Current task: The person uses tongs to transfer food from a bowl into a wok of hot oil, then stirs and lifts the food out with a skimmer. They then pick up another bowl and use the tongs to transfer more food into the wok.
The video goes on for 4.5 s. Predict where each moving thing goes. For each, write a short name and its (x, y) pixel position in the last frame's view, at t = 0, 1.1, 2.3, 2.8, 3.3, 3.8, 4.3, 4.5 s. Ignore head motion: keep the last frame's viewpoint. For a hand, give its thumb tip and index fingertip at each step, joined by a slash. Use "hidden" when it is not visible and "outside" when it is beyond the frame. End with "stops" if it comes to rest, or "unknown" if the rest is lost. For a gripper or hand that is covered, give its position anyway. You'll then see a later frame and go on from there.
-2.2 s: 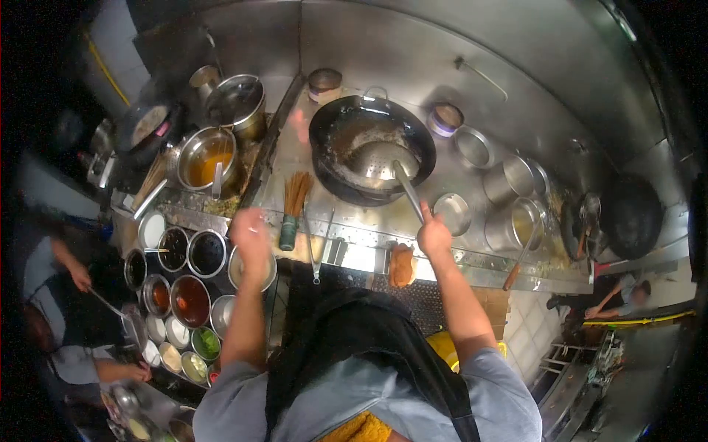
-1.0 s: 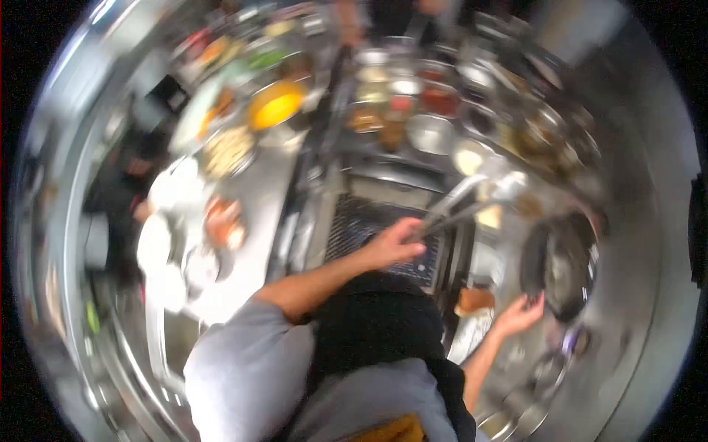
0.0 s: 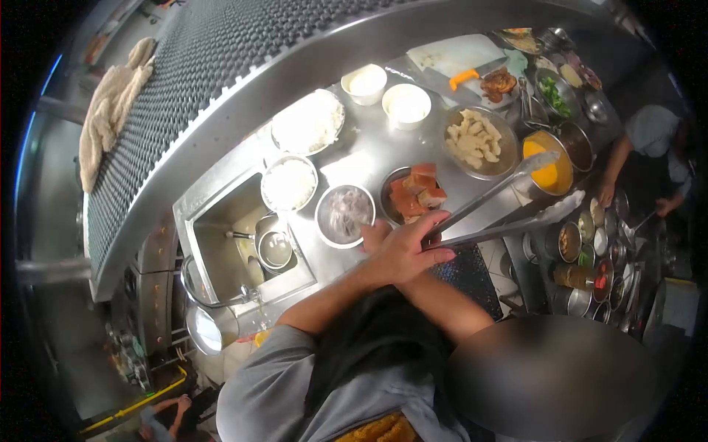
metal tongs: (500, 210) (545, 379) (316, 182) (315, 180) (322, 187) (458, 291) (465, 301) (475, 307)
steel bowl of floured food: (345, 215) (514, 346) (501, 326) (501, 320) (496, 318) (488, 317) (491, 322) (493, 322)
flour-coated food strips: (345, 214) (513, 347) (501, 325) (501, 320) (496, 318) (488, 316) (491, 321) (493, 322)
left hand: (448, 256)/(445, 212) (505, 364)/(519, 340) (330, 197)/(325, 197) (328, 200)/(323, 199) (335, 216)/(329, 213) (429, 312)/(423, 290) (434, 319)/(428, 295) (435, 321)/(431, 297)
right hand: (364, 229)/(367, 227) (510, 367)/(513, 359) (504, 347)/(505, 343) (504, 342)/(505, 335) (500, 340)/(501, 336) (494, 339)/(495, 335) (496, 343)/(497, 337) (498, 343)/(499, 338)

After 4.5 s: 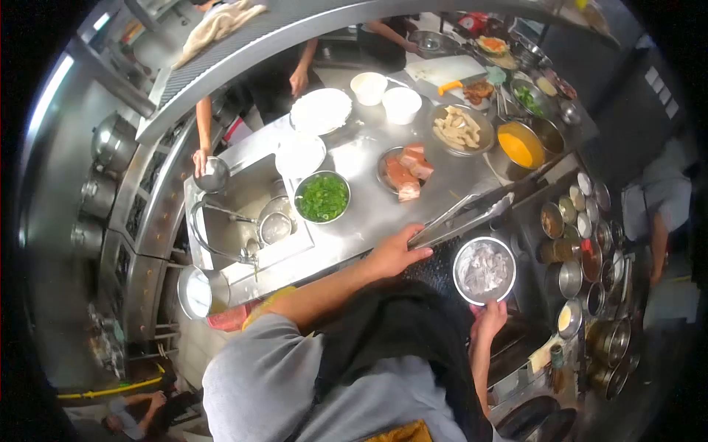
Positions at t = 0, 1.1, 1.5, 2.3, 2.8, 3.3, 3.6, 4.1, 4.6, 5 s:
metal tongs: (460, 219) (494, 250) (540, 299) (584, 348) (569, 432) outside outside outside outside outside
steel bowl of floured food: (483, 271) (511, 277) (536, 311) (548, 362) (501, 430) outside outside outside stops
flour-coated food strips: (483, 271) (506, 275) (530, 308) (539, 359) (493, 426) outside outside outside stops
left hand: (427, 249)/(421, 229) (463, 245)/(477, 225) (524, 284)/(539, 278) (595, 322)/(599, 330) (590, 412)/(590, 425) outside outside outside outside outside
right hand: (492, 295)/(492, 291) (512, 304)/(513, 297) (527, 333)/(529, 329) (534, 375)/(535, 372) (481, 431)/(483, 429) outside outside outside stops

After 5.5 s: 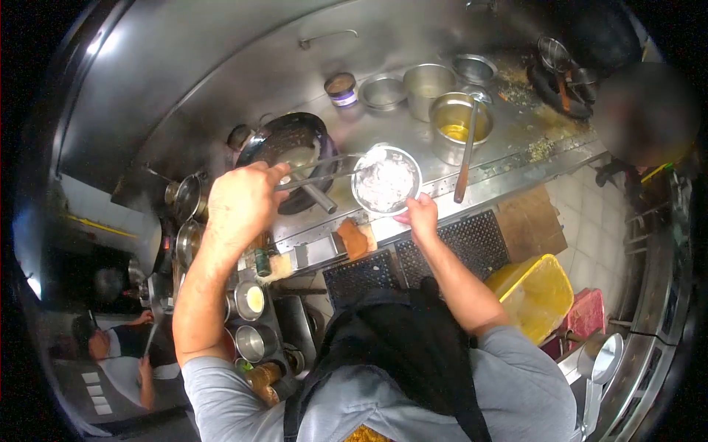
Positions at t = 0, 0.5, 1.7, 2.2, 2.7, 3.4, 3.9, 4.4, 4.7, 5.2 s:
metal tongs: (323, 170) (185, 222) (211, 115) (234, 125) (349, 165) (303, 128) (311, 139) (326, 137) (271, 109) (163, 89)
steel bowl of floured food: (386, 180) (326, 217) (359, 191) (380, 179) (387, 163) (375, 158) (376, 157) (377, 161) (368, 157) (357, 153)
flour-coated food strips: (385, 178) (243, 214) (248, 113) (269, 135) (387, 163) (368, 143) (375, 159) (378, 158) (349, 106) (252, 70)
left hand: (282, 195)/(283, 168) (156, 253)/(147, 225) (195, 136)/(192, 124) (221, 145)/(216, 134) (320, 181)/(325, 161) (257, 151)/(258, 123) (277, 159)/(277, 136) (288, 150)/(293, 127) (225, 132)/(227, 105) (131, 128)/(124, 109)
right hand: (407, 197)/(402, 192) (350, 232)/(348, 226) (381, 203)/(378, 200) (398, 196)/(397, 191) (406, 178)/(402, 176) (398, 170)/(393, 168) (398, 171)/(394, 168) (400, 174)/(396, 170) (392, 169)/(386, 165) (378, 166)/(376, 163)

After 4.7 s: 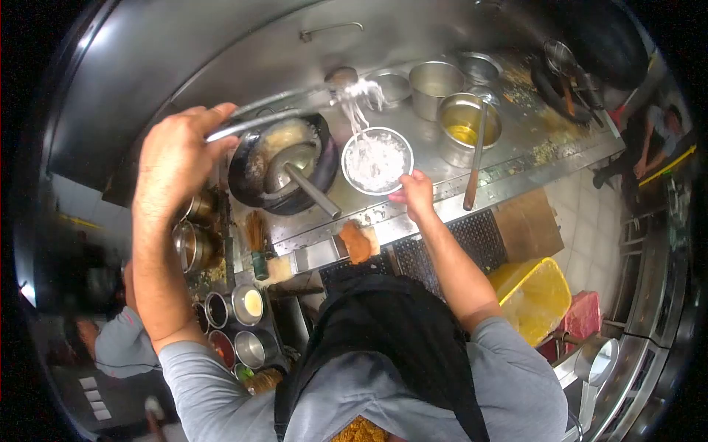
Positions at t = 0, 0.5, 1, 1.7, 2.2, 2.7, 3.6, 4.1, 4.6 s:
metal tongs: (282, 110) (152, 85) (199, 153) (339, 147) (340, 120) (180, 77) (274, 132) (335, 145) (206, 102)
steel bowl of floured food: (377, 160) (366, 156) (387, 156) (403, 150) (401, 150) (372, 149) (388, 153) (394, 151) (356, 147)
flour-coated food strips: (358, 105) (251, 62) (239, 147) (399, 148) (395, 131) (279, 64) (388, 154) (391, 149) (303, 80)
left hand: (227, 138)/(228, 104) (116, 132)/(108, 109) (180, 174)/(175, 164) (302, 164)/(303, 138) (302, 140)/(303, 110) (141, 124)/(133, 99) (245, 154)/(242, 133) (298, 164)/(298, 143) (163, 148)/(155, 120)
right hand: (403, 174)/(396, 170) (388, 170)/(386, 167) (407, 174)/(405, 169) (427, 165)/(422, 163) (424, 160)/(419, 158) (397, 161)/(394, 157) (414, 167)/(409, 163) (417, 163)/(413, 161) (379, 157)/(379, 154)

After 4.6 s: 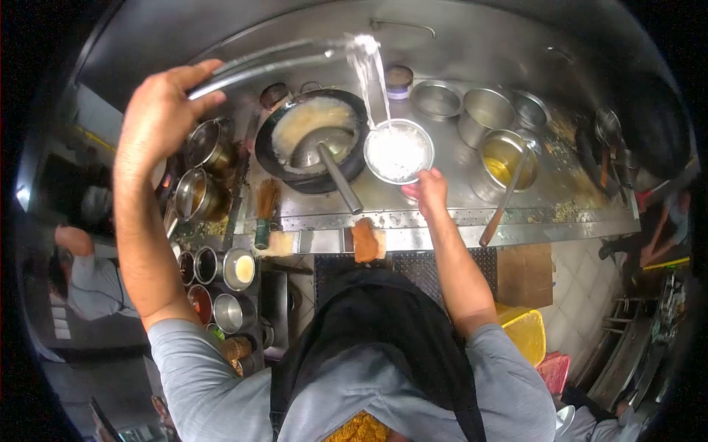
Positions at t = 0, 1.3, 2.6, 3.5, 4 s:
metal tongs: (274, 61) (336, 135) (295, 90) (289, 438) outside
steel bowl of floured food: (398, 151) (423, 161) (411, 162) (304, 349) (306, 430)
flour-coated food strips: (367, 69) (423, 162) (332, 92) hidden hidden
left hand: (212, 94)/(212, 61) (297, 152)/(300, 127) (275, 103)/(271, 89) (324, 441)/outside outside
right hand: (418, 170)/(418, 165) (443, 183)/(440, 178) (430, 181)/(428, 175) (315, 334)/(310, 333) (306, 417)/(305, 417)

